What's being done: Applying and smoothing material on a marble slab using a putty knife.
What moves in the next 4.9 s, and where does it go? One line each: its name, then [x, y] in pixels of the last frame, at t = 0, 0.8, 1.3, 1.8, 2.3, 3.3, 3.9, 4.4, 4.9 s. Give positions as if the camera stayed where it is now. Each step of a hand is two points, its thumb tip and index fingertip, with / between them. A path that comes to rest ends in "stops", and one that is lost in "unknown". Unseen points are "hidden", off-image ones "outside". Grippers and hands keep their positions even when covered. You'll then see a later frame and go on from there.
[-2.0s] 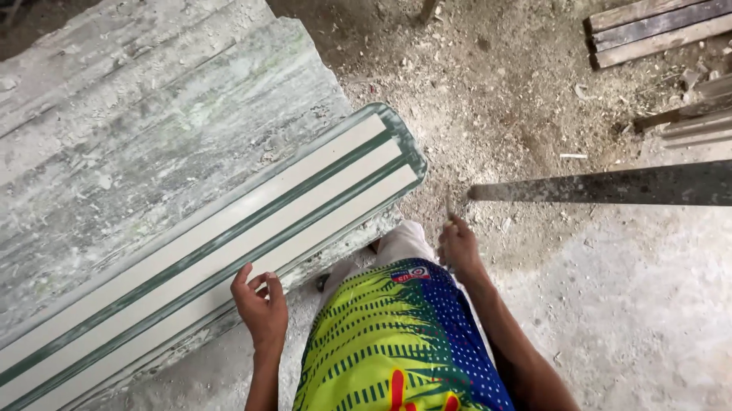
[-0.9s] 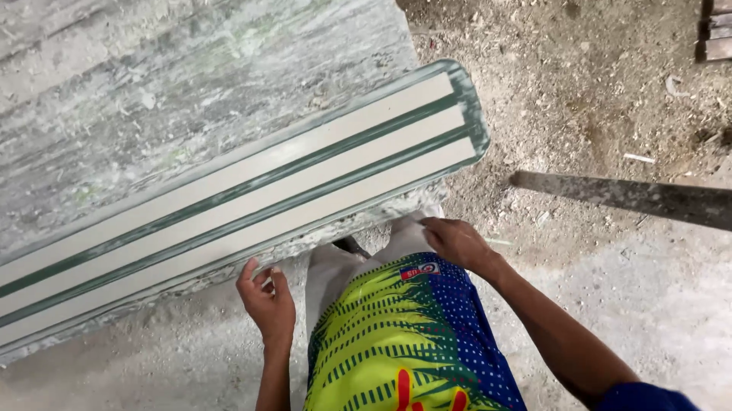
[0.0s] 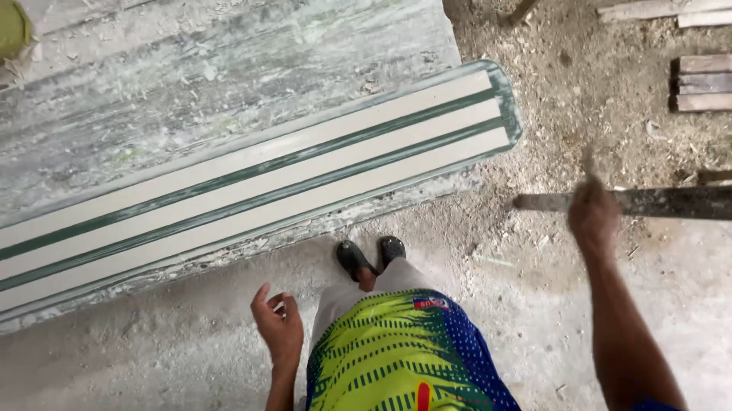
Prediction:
metal putty knife with green handle: [589, 171] [525, 195] [539, 165] [465, 201] [497, 203] [452, 229] [375, 189] [220, 220] [63, 230]
left hand: [287, 295]/[267, 285] [288, 295]/[265, 282] [285, 288]/[261, 274] [313, 293]/[289, 279] [317, 292]/[294, 279] [301, 307]/[279, 297] [269, 337]/[247, 331] [195, 347]/[174, 343] outside
right hand: [577, 187]/[573, 197] [527, 205]/[521, 200] [527, 172]/[529, 168] [475, 197]/[464, 188] [498, 218]/[497, 207] [458, 230]/[450, 221] [389, 199]/[383, 186] [232, 230]/[231, 217] [77, 243]/[80, 233]

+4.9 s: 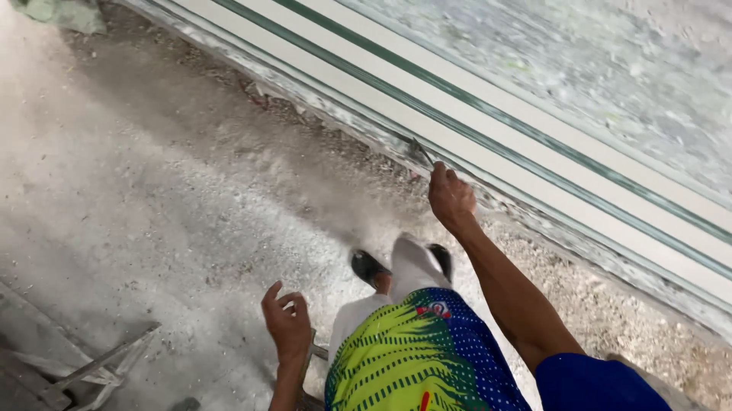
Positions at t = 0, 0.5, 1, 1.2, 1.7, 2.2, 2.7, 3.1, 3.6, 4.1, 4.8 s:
metal putty knife with green handle: [430, 161] [332, 80] outside outside outside outside [306, 92] [335, 107] [181, 65] outside outside
left hand: [301, 296]/[281, 283] [249, 240]/[233, 235] [107, 130]/[91, 130] [97, 112]/[84, 113] [40, 49]/[33, 47] outside outside outside outside outside outside
right hand: [431, 179]/[437, 173] [335, 96]/[342, 90] [236, 14]/[243, 6] outside outside outside [301, 91]/[293, 103] [328, 110]/[320, 120] [171, 69]/[178, 84] outside/[4, 6] outside

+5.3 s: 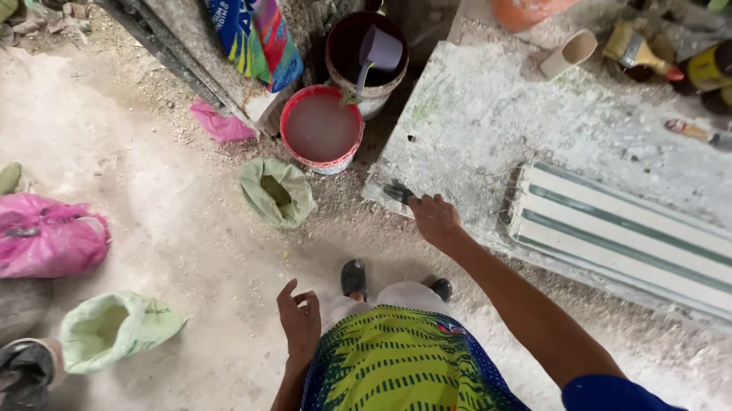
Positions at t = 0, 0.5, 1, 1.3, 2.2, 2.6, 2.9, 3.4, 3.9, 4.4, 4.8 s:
metal putty knife with green handle: [406, 198] [398, 194] [381, 154] [380, 154] [427, 280] [525, 378] outside outside outside [714, 398] outside
left hand: [314, 295]/[297, 281] [291, 276]/[275, 262] [275, 278]/[258, 265] [267, 277]/[250, 266] [287, 275]/[275, 257] [384, 281]/[378, 259] [476, 315]/[472, 294] [494, 312]/[488, 298] [563, 309]/[553, 299] [700, 378]/[683, 363] outside
right hand: [419, 211]/[411, 197] [403, 198]/[413, 214] [392, 162]/[398, 164] [380, 152]/[393, 162] [427, 297]/[432, 301] [514, 390]/[517, 385] outside outside outside outside/[714, 407] outside

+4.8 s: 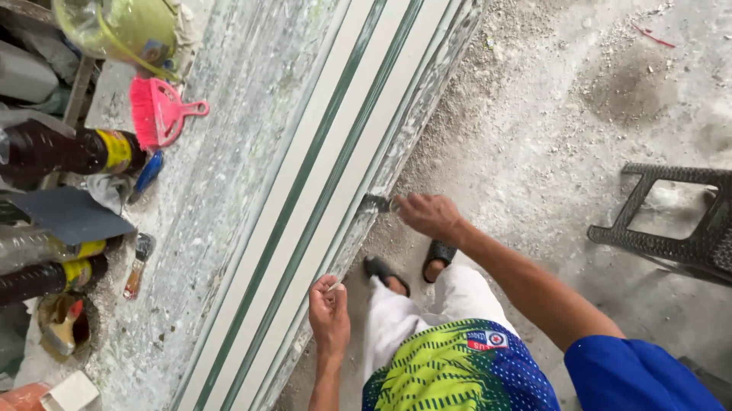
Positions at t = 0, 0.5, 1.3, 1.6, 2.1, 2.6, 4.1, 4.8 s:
metal putty knife with green handle: [387, 204] [412, 140] [477, 35] outside outside outside outside outside
left hand: [340, 286]/[331, 276] [350, 222]/[339, 215] [399, 93]/[384, 89] [413, 60]/[394, 59] [476, 8]/[449, 12] [481, 22]/[457, 27] [483, 10]/[457, 9] [460, 46]/[434, 43]
right hand: [407, 211]/[397, 204] [426, 148]/[425, 128] [494, 50]/[492, 26] outside outside outside outside outside

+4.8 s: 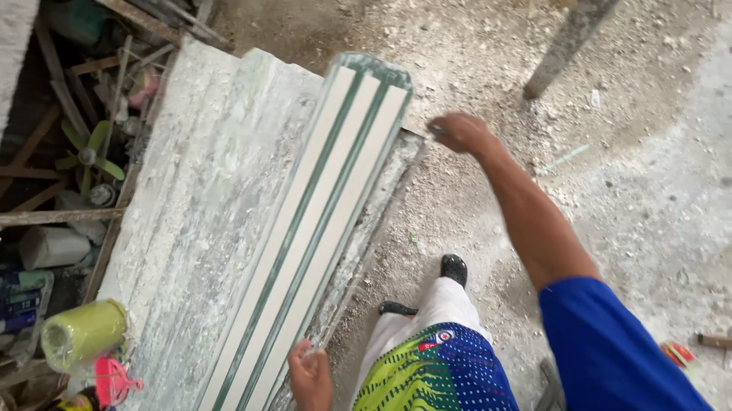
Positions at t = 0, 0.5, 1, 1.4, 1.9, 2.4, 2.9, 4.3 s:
metal putty knife with green handle: [432, 129] [403, 132] [450, 233] [409, 270] [461, 200] [371, 288] hidden [371, 264]
long green and white striped slab: [242, 365] [242, 365] [242, 365] [242, 365] [242, 365] [242, 365] [242, 365] [279, 378]
left hand: [321, 354]/[303, 345] [323, 349]/[305, 338] [328, 341]/[312, 330] [332, 359]/[315, 348] outside outside outside outside
right hand: [436, 137]/[432, 131] [407, 136]/[405, 135] [451, 241]/[450, 245] [423, 278]/[423, 266] [443, 220]/[452, 220] [372, 303]/[377, 298] outside [347, 270]/[356, 267]

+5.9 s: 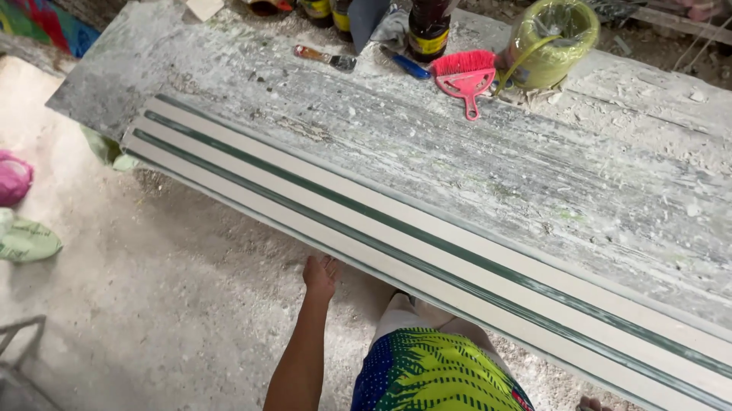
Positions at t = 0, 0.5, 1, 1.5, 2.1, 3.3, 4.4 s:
metal putty knife with green handle: hidden [560, 244] [434, 146] [326, 78] [196, 16] [105, 5] [145, 26]
long green and white striped slab: [417, 249] [321, 123] stops
left hand: [312, 257]/[318, 254] [314, 339]/[306, 338] [297, 341]/[287, 341] [186, 273]/[186, 273] [118, 249]/[123, 258] outside outside

